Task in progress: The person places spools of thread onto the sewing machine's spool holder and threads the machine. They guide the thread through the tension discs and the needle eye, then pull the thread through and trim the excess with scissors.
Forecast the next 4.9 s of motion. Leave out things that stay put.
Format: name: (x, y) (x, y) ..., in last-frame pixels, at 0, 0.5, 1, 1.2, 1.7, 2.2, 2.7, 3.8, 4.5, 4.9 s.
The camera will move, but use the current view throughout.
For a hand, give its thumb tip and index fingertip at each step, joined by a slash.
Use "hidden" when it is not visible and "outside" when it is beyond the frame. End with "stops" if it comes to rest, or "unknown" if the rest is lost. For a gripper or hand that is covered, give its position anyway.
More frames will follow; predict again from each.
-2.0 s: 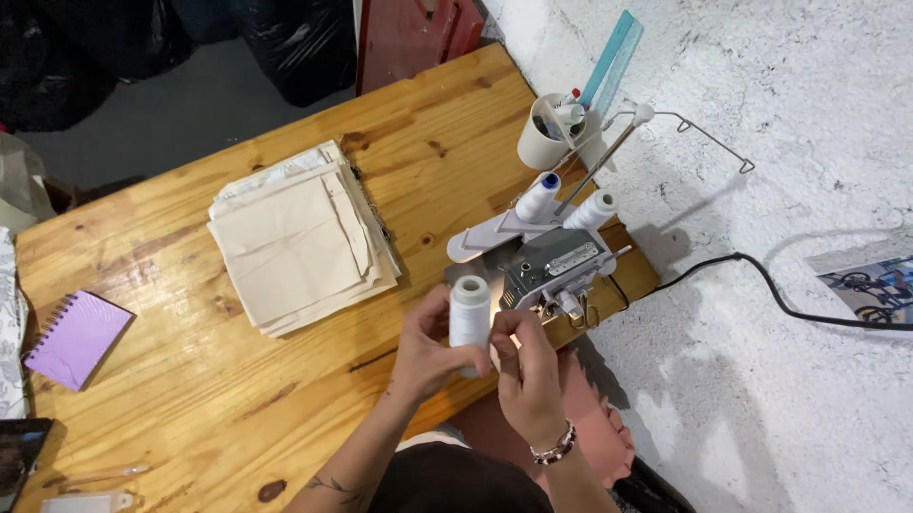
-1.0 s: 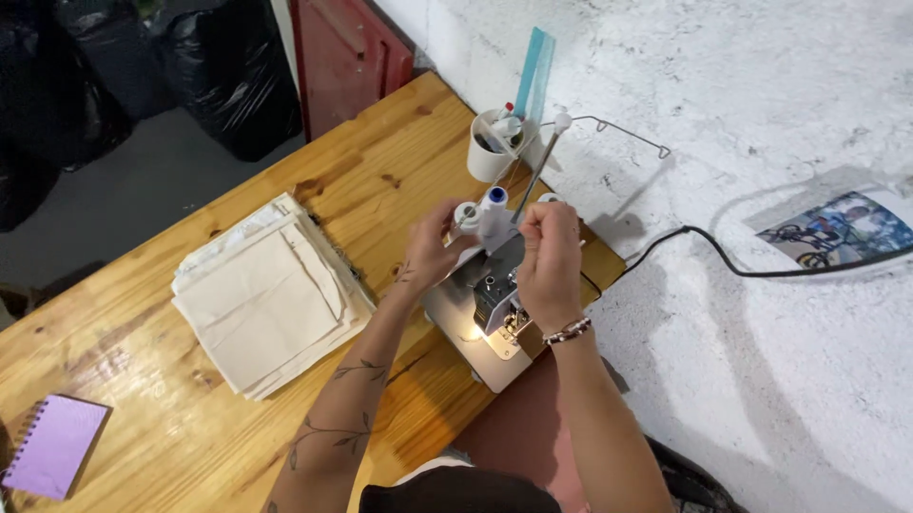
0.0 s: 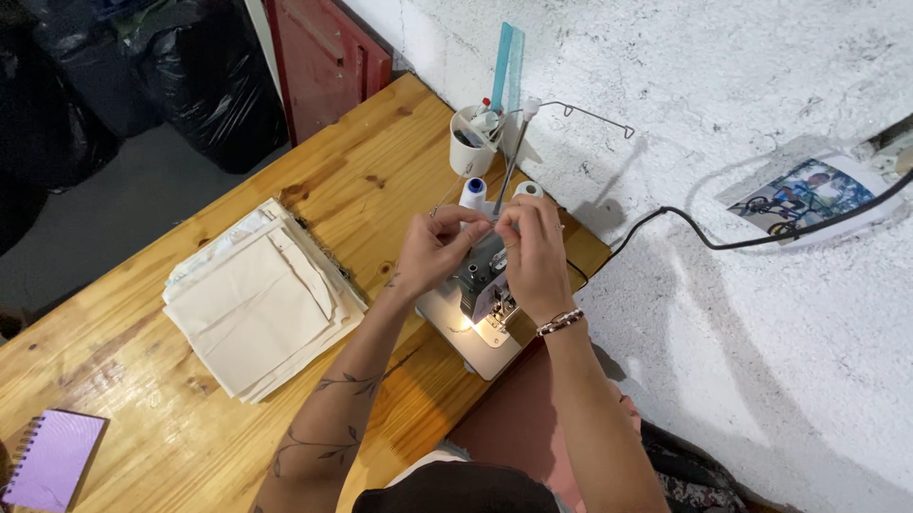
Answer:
white thread strand: (495, 219) (492, 193) (491, 192) (488, 186) (481, 176) (532, 243) (538, 247) (556, 333) (605, 326) (571, 282)
left hand: (487, 227)/(489, 221) (450, 160)/(456, 160) (459, 160)/(463, 161) (464, 160)/(468, 161) (461, 174)/(463, 149) (511, 259)/(502, 249) (507, 244)/(498, 246) (565, 328)/(564, 318) (598, 320)/(589, 321) (568, 260)/(571, 269)
right hand: (497, 222)/(504, 233) (543, 220)/(529, 228) (533, 216)/(523, 223) (507, 204)/(506, 198) (490, 173)/(486, 174) (559, 228)/(557, 231) (578, 241)/(574, 244) (560, 331)/(550, 339) (629, 334)/(621, 328) (573, 298)/(561, 302)

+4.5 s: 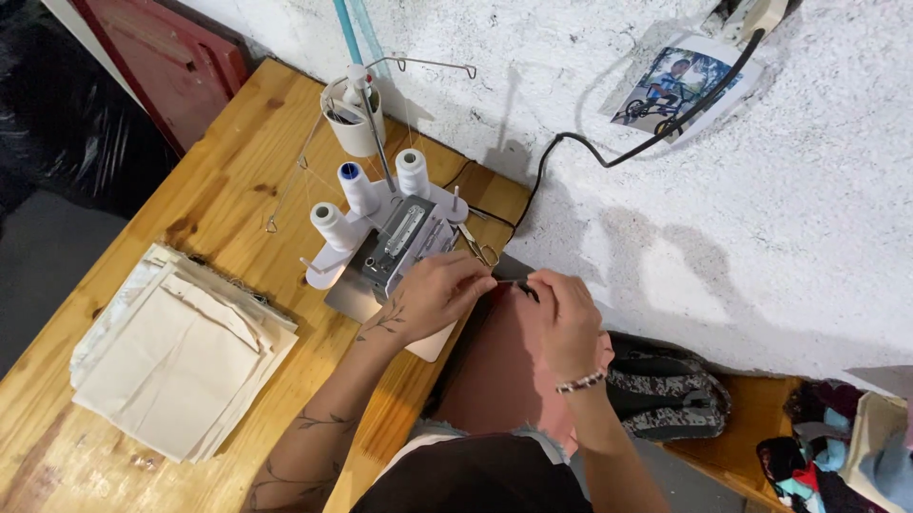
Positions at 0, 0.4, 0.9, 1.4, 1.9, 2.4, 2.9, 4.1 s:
white thread strand: (511, 281) (466, 246) (435, 242) (427, 244) (421, 239) (418, 245) (402, 248) (428, 254)
left hand: (496, 280)/(492, 281) (450, 227)/(461, 233) (433, 247)/(433, 247) (423, 262)/(420, 255) (412, 247)/(411, 237) (404, 249)/(404, 251) (400, 248)/(398, 249) (408, 243)/(406, 245)
right hand: (539, 280)/(532, 276) (476, 260)/(467, 267) (443, 233)/(438, 240) (432, 228)/(426, 236) (433, 231)/(425, 237) (426, 241)/(432, 235) (400, 252)/(404, 244) (471, 235)/(468, 235)

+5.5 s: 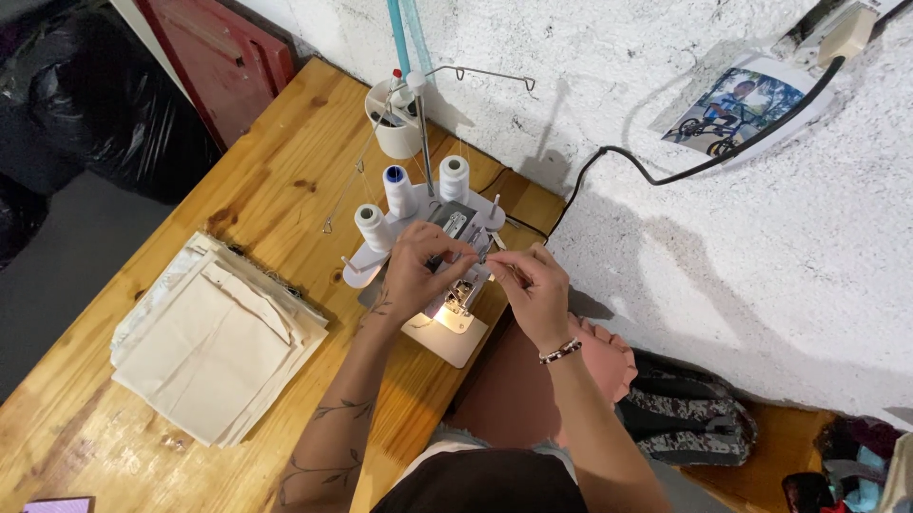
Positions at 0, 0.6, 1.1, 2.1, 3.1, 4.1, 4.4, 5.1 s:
white thread strand: (482, 256) (490, 246) (491, 243) (469, 245) (476, 249) (511, 252) (520, 257) (556, 274)
left hand: (476, 258)/(473, 253) (461, 248)/(467, 243) (458, 253)/(456, 235) (445, 244)/(445, 243) (438, 246)/(440, 247) (458, 240)/(462, 249) (470, 246)/(470, 252) (514, 265)/(509, 252)
right hand: (491, 260)/(488, 254) (514, 253)/(513, 250) (518, 246)/(518, 243) (500, 239)/(494, 250) (508, 241)/(506, 248) (569, 248)/(565, 258) (577, 253)/(577, 261) (604, 275)/(603, 282)

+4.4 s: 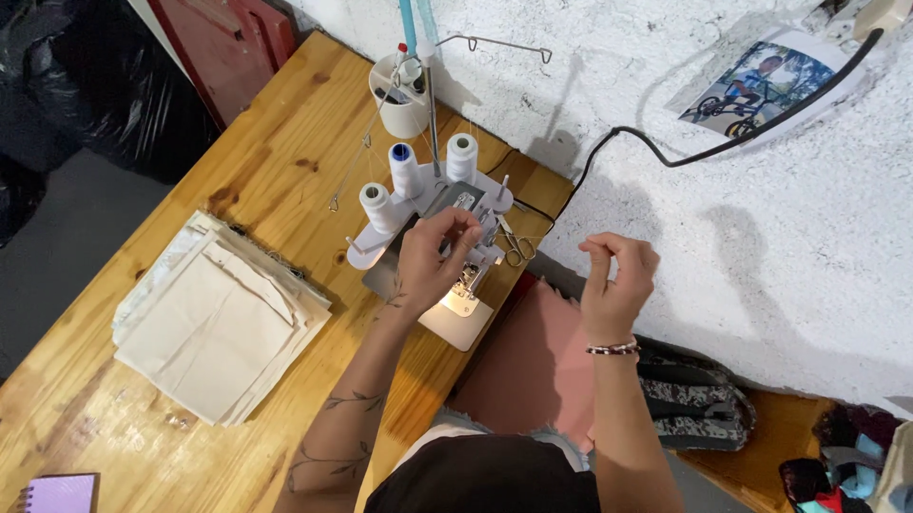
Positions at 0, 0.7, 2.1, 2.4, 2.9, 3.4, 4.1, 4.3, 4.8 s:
white thread strand: (531, 238) (566, 257) (534, 252) (533, 252) (543, 256) (528, 255) (541, 266) (543, 271) (551, 266)
left hand: (479, 226)/(480, 232) (525, 246)/(520, 232) (525, 250)/(527, 249) (524, 251)/(524, 248) (521, 253)/(518, 254) (520, 250)/(519, 254) (526, 270)/(529, 251) (521, 267)/(528, 249) (468, 241)/(470, 222)
right hand: (589, 235)/(589, 243) (616, 257)/(615, 265) (540, 250)/(544, 238) (543, 252)/(544, 251) (567, 253)/(563, 256) (536, 260)/(535, 256) (559, 264)/(559, 265) (582, 267)/(574, 272) (615, 275)/(610, 273)

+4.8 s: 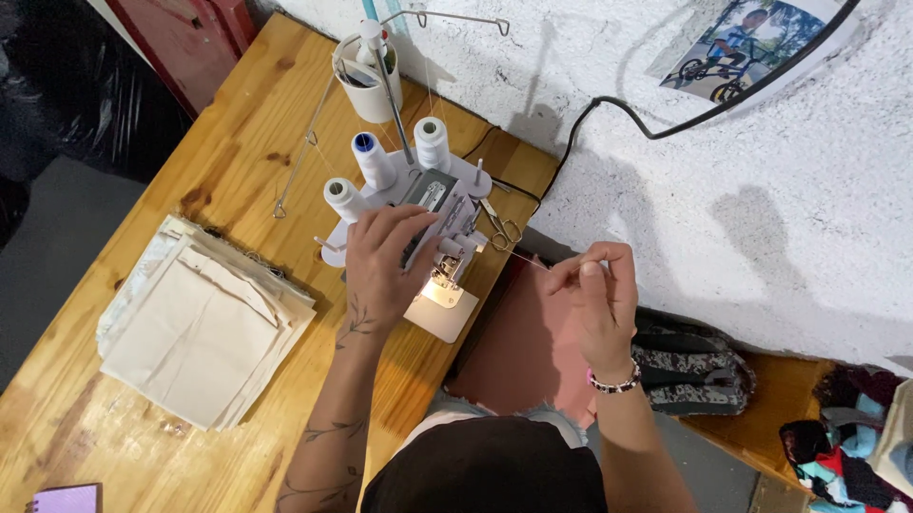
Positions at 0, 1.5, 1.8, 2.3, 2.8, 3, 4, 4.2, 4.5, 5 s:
white thread strand: (525, 258) (523, 258) (519, 264) (497, 269) (311, 227) (311, 230) (319, 234) (324, 234) (326, 234) (448, 294)
left hand: (436, 236)/(436, 217) (378, 219)/(373, 224) (376, 204)/(356, 190) (294, 252)/(309, 255) (300, 268)/(315, 272) (305, 272)/(320, 277) (313, 275)/(329, 280) (320, 273)/(333, 279) (326, 273)/(339, 280) (326, 275)/(341, 282)
right hand: (592, 263)/(587, 261) (576, 270)/(567, 274) (560, 273)/(555, 279) (529, 271)/(527, 273) (474, 270)/(469, 253) (505, 251)/(514, 238) (425, 249)/(416, 248) (435, 250)/(435, 260) (448, 265)/(451, 269) (465, 306)/(469, 306)

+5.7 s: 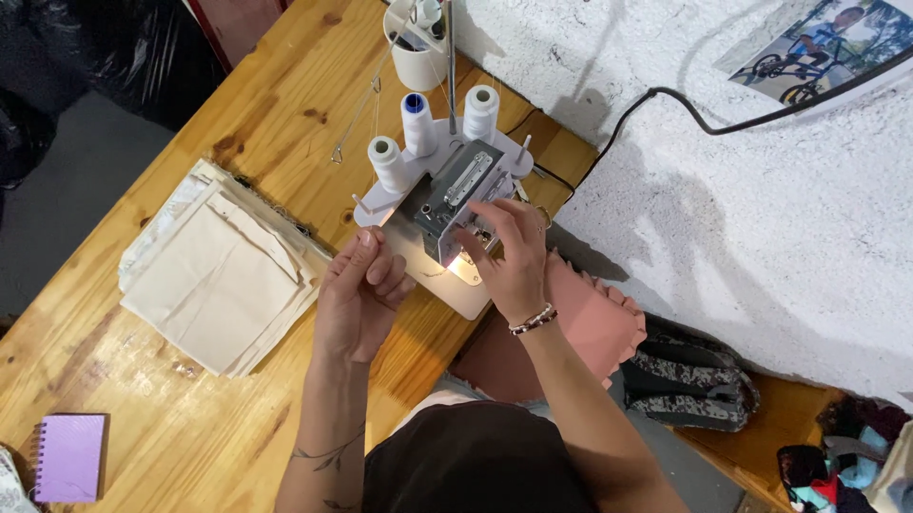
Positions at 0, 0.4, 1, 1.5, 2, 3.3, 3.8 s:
white thread strand: (375, 197) (374, 193) (375, 194) (453, 280) (490, 242) (486, 267) (489, 268)
right hand: (458, 224)/(472, 199) (454, 227)/(475, 218) (445, 227)/(451, 228) (453, 291)/(458, 293) (504, 229)/(516, 241) (495, 284)/(492, 295) (503, 280)/(509, 273)

